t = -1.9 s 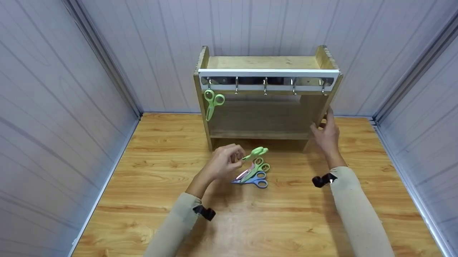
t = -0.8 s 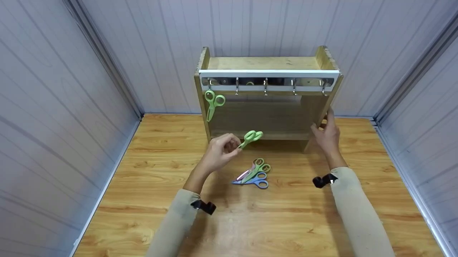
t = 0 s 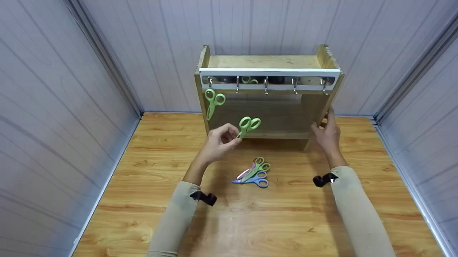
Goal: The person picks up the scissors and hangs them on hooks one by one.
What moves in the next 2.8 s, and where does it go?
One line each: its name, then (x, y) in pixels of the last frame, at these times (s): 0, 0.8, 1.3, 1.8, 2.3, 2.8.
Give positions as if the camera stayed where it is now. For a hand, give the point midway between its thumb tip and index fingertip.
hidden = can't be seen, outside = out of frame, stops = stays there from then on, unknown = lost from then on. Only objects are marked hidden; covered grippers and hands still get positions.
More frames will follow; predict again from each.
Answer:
light green scissors: (245, 129) (243, 119) (241, 114) (239, 109) stops
left hand: (237, 137) (236, 128) (235, 123) (234, 119) stops

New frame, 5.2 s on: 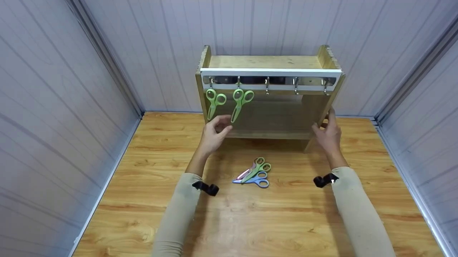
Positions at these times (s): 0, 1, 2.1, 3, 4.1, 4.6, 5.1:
left hand: (229, 121) (228, 129) (236, 141) (242, 148) (247, 163) (248, 166) (247, 167)

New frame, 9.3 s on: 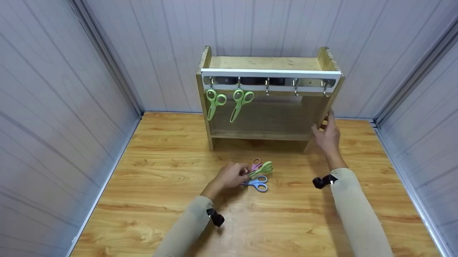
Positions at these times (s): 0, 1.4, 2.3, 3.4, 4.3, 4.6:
light green scissors: (260, 171) (261, 158) (261, 149) (262, 136) (265, 122) (265, 116)
left hand: (246, 175) (245, 164) (246, 156) (247, 144) (251, 132) (252, 127)

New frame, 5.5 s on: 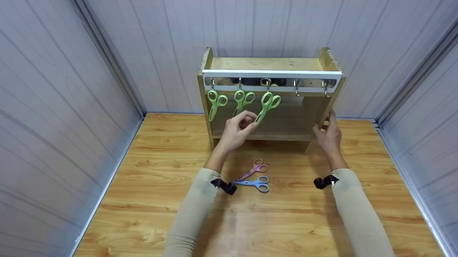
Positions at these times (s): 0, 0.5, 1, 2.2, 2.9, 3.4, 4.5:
left hand: (255, 120) (256, 120) (255, 120) (256, 119) (255, 126) (252, 134) (246, 150)

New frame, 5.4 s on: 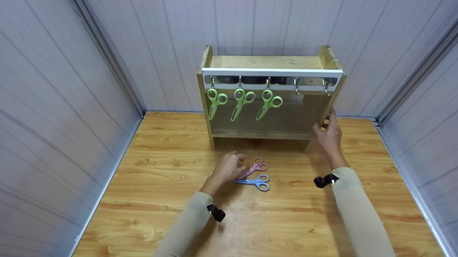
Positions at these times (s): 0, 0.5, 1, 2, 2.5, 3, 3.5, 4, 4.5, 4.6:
left hand: (244, 160) (245, 165) (245, 171) (243, 173) (244, 173) (246, 172) (246, 172) (247, 171) stops

